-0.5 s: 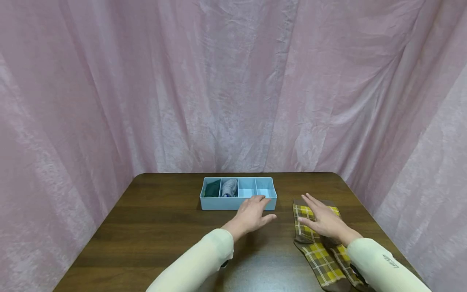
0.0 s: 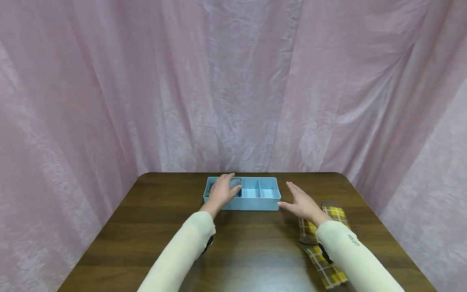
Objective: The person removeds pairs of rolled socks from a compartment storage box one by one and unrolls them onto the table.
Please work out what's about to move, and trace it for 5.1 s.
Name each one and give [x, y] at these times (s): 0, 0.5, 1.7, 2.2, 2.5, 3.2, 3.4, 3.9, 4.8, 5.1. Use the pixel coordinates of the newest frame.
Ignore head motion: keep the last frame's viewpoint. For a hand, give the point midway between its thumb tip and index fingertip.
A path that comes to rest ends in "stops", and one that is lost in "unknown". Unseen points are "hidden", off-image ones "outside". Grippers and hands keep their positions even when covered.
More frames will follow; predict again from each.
grey sock with blue logo: [236, 184] [235, 187] [235, 185] [236, 181] [238, 178] [242, 186] [242, 191] [250, 208] [254, 241] [255, 248]
left hand: [237, 179] [232, 178] [233, 193] [233, 186] [232, 178] [238, 182] [239, 187] [249, 204] [250, 231] [247, 240]
right hand: [280, 192] [270, 189] stops

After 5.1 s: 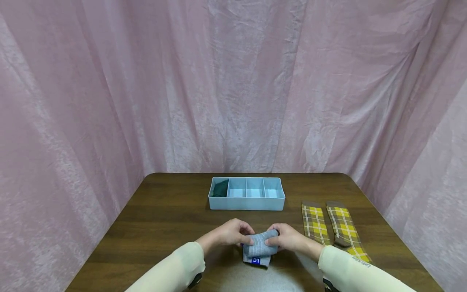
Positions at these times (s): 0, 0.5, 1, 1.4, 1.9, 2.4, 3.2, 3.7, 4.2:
left hand: [252, 239] [250, 245] [247, 244] [245, 243] [241, 242] [241, 246] [243, 253] [243, 260] [245, 259]
right hand: [263, 239] [259, 245] [258, 244] [258, 240] [258, 236] [258, 235] [256, 228] [257, 235] [259, 231]

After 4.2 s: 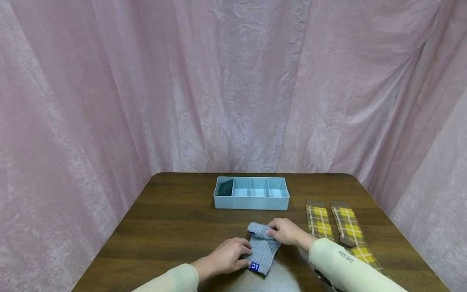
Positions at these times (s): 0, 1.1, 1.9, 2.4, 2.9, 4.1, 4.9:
grey sock with blue logo: [263, 247] [264, 249] [265, 250] [265, 249] [265, 249] [255, 245] [254, 243]
left hand: [250, 257] [249, 262] [250, 262] [249, 264] [251, 264] [232, 244] [229, 244]
right hand: [264, 230] [265, 225] [268, 223] [270, 215] [270, 224] [278, 234] [277, 236]

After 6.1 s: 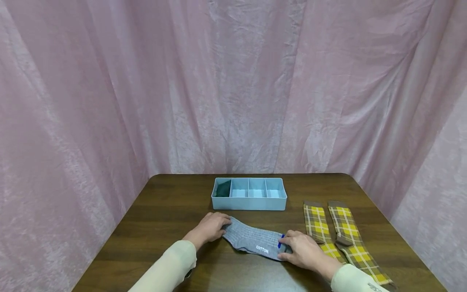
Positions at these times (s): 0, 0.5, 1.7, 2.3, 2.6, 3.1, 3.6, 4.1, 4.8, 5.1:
grey sock with blue logo: [253, 239] [255, 239] [260, 246] [263, 245] [265, 245] [269, 246] stops
left hand: [226, 227] [236, 233] [247, 229] [253, 235] [256, 234] [261, 235] [252, 229] [246, 238] [249, 238] [250, 237]
right hand: [275, 247] [273, 244] [269, 262] [263, 266] [264, 267] [268, 268] [274, 246] [280, 233] [277, 237] [278, 237]

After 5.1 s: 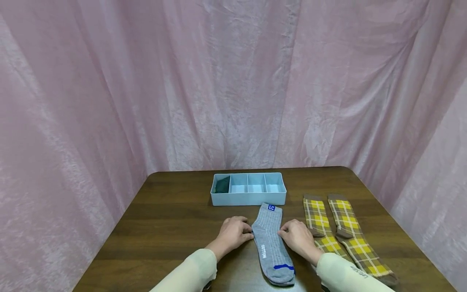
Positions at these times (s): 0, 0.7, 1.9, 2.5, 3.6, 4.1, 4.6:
grey sock with blue logo: [271, 243] [276, 242] [293, 240] [298, 242] [297, 239] [297, 241] hidden
grey sock with blue logo: hidden [259, 239] [268, 243] [272, 245] hidden [273, 244] hidden
right hand: [278, 232] [283, 229] [301, 230] [297, 227] [286, 249] [286, 255] unknown

